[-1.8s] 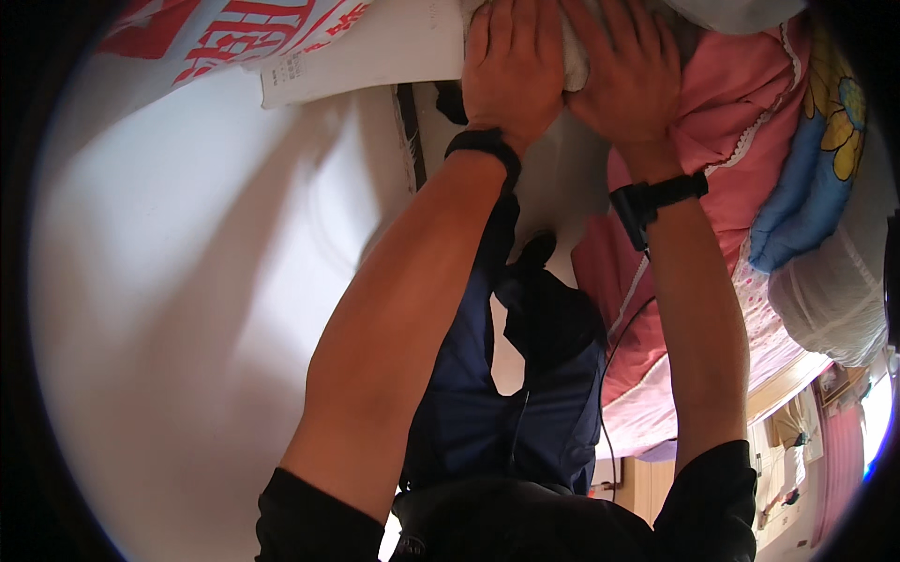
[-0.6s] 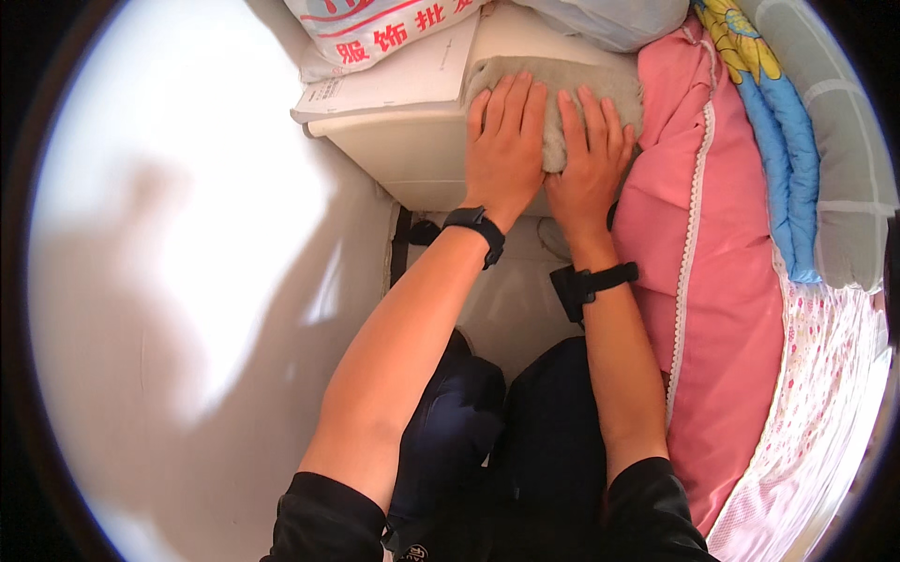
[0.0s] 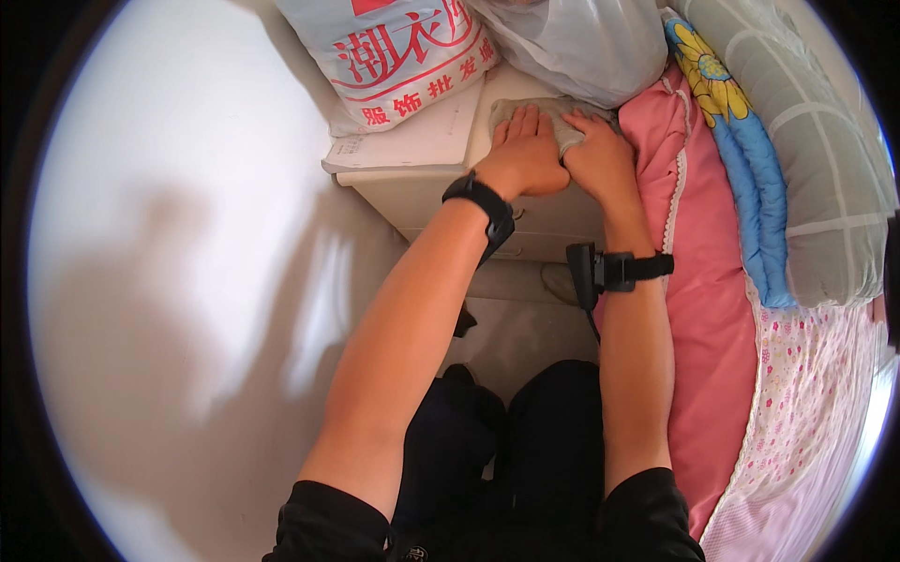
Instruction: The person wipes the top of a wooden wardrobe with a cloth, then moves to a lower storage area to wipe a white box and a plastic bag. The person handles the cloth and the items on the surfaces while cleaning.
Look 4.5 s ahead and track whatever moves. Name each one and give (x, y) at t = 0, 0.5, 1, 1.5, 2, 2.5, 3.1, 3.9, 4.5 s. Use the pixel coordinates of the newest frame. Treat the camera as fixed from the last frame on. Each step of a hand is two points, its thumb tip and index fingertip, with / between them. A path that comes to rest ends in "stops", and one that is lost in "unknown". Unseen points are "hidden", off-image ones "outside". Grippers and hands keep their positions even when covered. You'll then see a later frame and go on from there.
gray cleaning cloth: (558, 124) (553, 112) (558, 160) (537, 132) (531, 108) (531, 135) (534, 158) (434, 206) (418, 182)
left hand: (554, 168)/(539, 114) (558, 143)/(537, 97) (540, 195)/(544, 149) (522, 131)/(526, 108) (523, 108)/(529, 103) (510, 144)/(520, 112) (514, 186)/(524, 144) (438, 217)/(409, 194) (427, 188)/(400, 165)
right hand: (573, 149)/(565, 114) (564, 130)/(559, 106) (567, 187)/(572, 154) (539, 159)/(553, 129) (531, 128)/(540, 102) (536, 161)/(547, 128) (540, 178)/(540, 144) (458, 235)/(438, 208) (450, 212)/(419, 178)

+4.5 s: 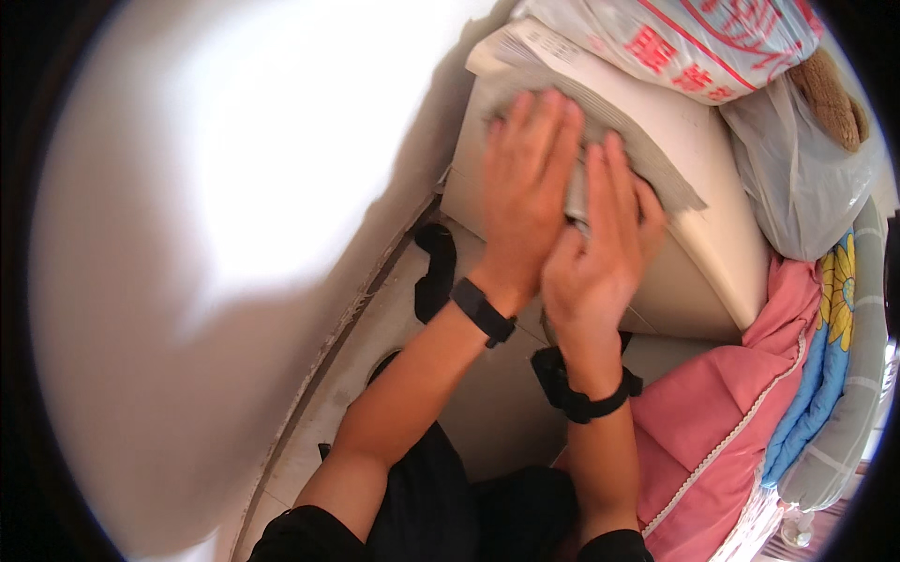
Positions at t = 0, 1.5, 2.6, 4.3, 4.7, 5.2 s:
gray cleaning cloth: (579, 152) (475, 262) (471, 305) (409, 373) (395, 424) (413, 384)
white plastic bag with red lettering: (696, 39) (696, 39) (696, 39) (840, 318) (561, 326) (498, 319)
left hand: (574, 166)/(572, 110) (476, 215)/(475, 201) (521, 220)/(527, 213) (485, 311)/(504, 257) (428, 348)/(437, 328) (424, 347)/(425, 334)
right hand: (589, 224)/(595, 152) (604, 129)/(668, 92) (611, 181)/(663, 131) (812, 412)/(813, 386) (666, 398)/(661, 380) (515, 339)/(509, 330)

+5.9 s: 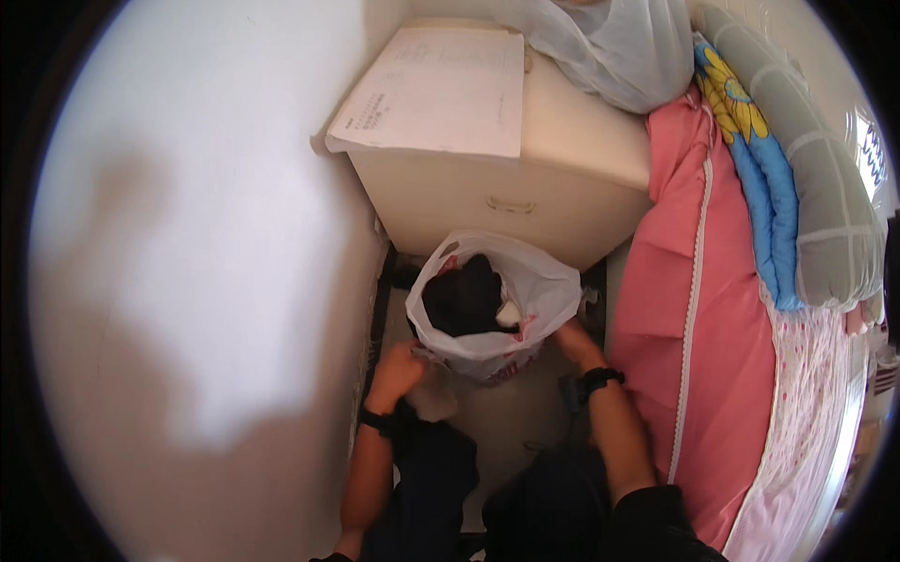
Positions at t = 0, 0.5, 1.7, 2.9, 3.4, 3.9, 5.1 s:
gray cleaning cloth: (433, 393) (454, 410) (418, 353) (387, 353) (423, 403) (397, 370) outside
white plastic bag with red lettering: (485, 306) (451, 314) (510, 323) stops
plastic bag holding brown plush item: (619, 45) (619, 45) (619, 45) (619, 45) (592, 12) outside (404, 425)
left hand: (425, 360)/(423, 344) (440, 379)/(441, 361) (415, 352)/(402, 316) (298, 351)/(295, 238) (377, 396)/(372, 318) (346, 353)/(327, 268) (175, 511)/(100, 417)
right hand: (545, 315)/(538, 307) (526, 327)/(508, 325) (536, 330)/(530, 322) outside (602, 44)/(610, 33) unknown

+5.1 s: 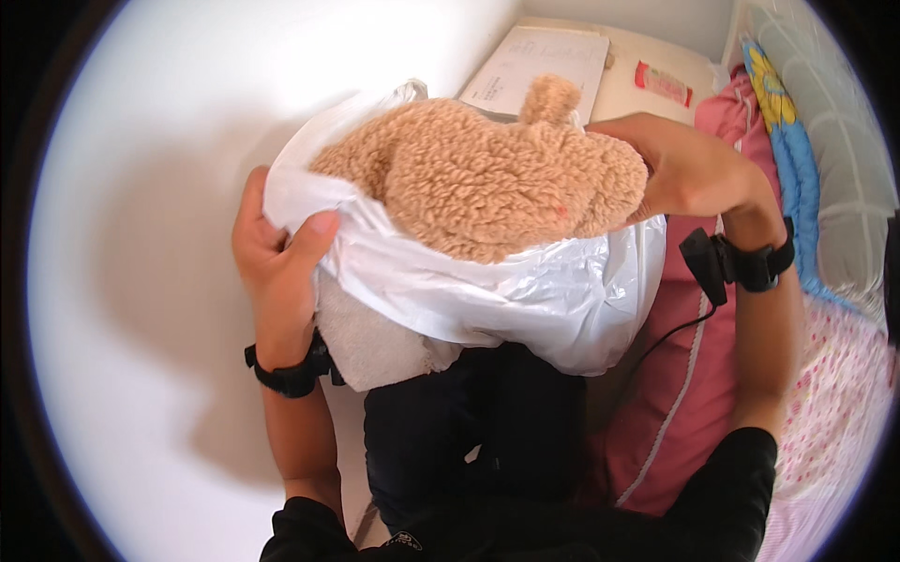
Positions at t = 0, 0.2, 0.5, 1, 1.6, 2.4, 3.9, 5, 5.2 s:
gray cleaning cloth: (377, 344) (358, 374) (397, 378) (397, 385) (382, 328) (572, 145) (622, 124) (657, 66) (576, 32)
plastic bag holding brown plush item: (471, 232) (458, 251) (494, 304) (493, 338) (481, 336) (530, 316) stops
white printed paper booklet: (534, 67) (534, 67) (534, 67) (534, 67) (534, 67) (534, 67) (528, 51) (538, 96) (539, 94)
left hand: (330, 207)/(305, 167) (325, 270)/(298, 235) (413, 329)/(383, 308) (423, 347)/(417, 337) (387, 305)/(385, 286) (480, 129)/(491, 135) (492, 34)/(491, 30) (514, 130)/(531, 146) (527, 139)/(518, 154)
right hand: (606, 221)/(571, 167) (576, 251)/(553, 215) (548, 311)/(538, 289) (521, 339)/(555, 329) (504, 310)/(508, 302) (581, 132)/(563, 124) (653, 108)/(630, 90) (666, 57)/(667, 42) (585, 35)/(580, 15)

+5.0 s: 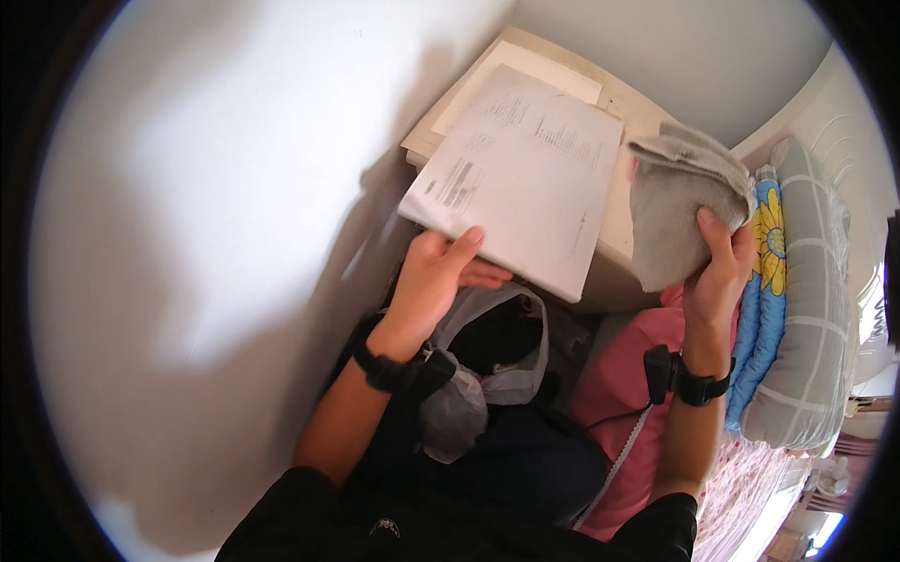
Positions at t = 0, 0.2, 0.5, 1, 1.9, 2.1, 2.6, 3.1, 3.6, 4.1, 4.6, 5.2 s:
gray cleaning cloth: (682, 204) (614, 131) (501, 135) (510, 103) (526, 108) (527, 105) (528, 86) (535, 70) (556, 54) (569, 132) (545, 179) (543, 154)
white printed paper booklet: (517, 180) (517, 172) (545, 188) (545, 188) (545, 188) (545, 188) (545, 188) (545, 188) (545, 188) (545, 188) (548, 171) (555, 148)
left hand: (477, 227)/(488, 236) (486, 230)/(467, 238) (499, 178)/(505, 126) (498, 123)/(494, 93) (515, 112)/(512, 93) (516, 118)/(519, 88) (514, 106)/(517, 83) (527, 79)/(529, 66) (528, 50)/(529, 47) (542, 138)/(556, 99) (522, 200)/(528, 155) (520, 172)/(531, 131)
right hand: (701, 205)/(706, 176) (626, 146)/(630, 106) (508, 186)/(491, 141) (516, 127)/(499, 93) (529, 113)/(518, 86) (527, 120)/(523, 87) (533, 104)/(539, 82) (537, 83)/(543, 75) (562, 66)/(558, 58) (582, 151)/(573, 109) (547, 200)/(538, 156) (547, 177)/(544, 139)

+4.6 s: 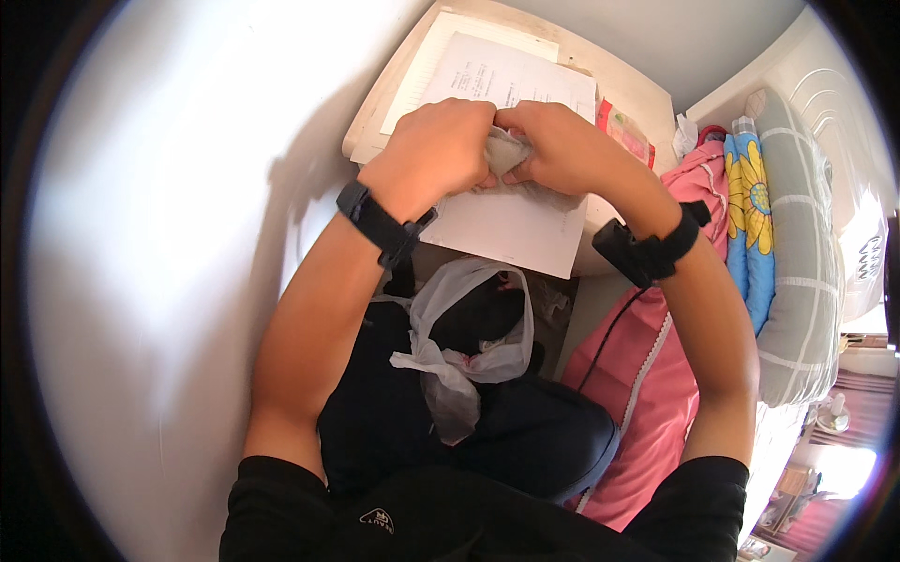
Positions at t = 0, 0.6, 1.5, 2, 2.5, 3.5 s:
gray cleaning cloth: (505, 155) (500, 126) (559, 38) (553, 88) (555, 60) (576, 77)
white printed paper booklet: (506, 148) (512, 119) (506, 139) (506, 139) (506, 139) (511, 148)
left hand: (482, 181)/(484, 131) (477, 149)/(484, 103) (558, 42)/(539, 32) (534, 119)/(542, 47) (539, 75)/(528, 42) (567, 90)/(551, 67)
right hand: (509, 177)/(495, 131) (507, 151)/(499, 110) (565, 51)/(560, 37) (560, 119)/(569, 62) (566, 80)/(574, 64) (587, 96)/(594, 86)

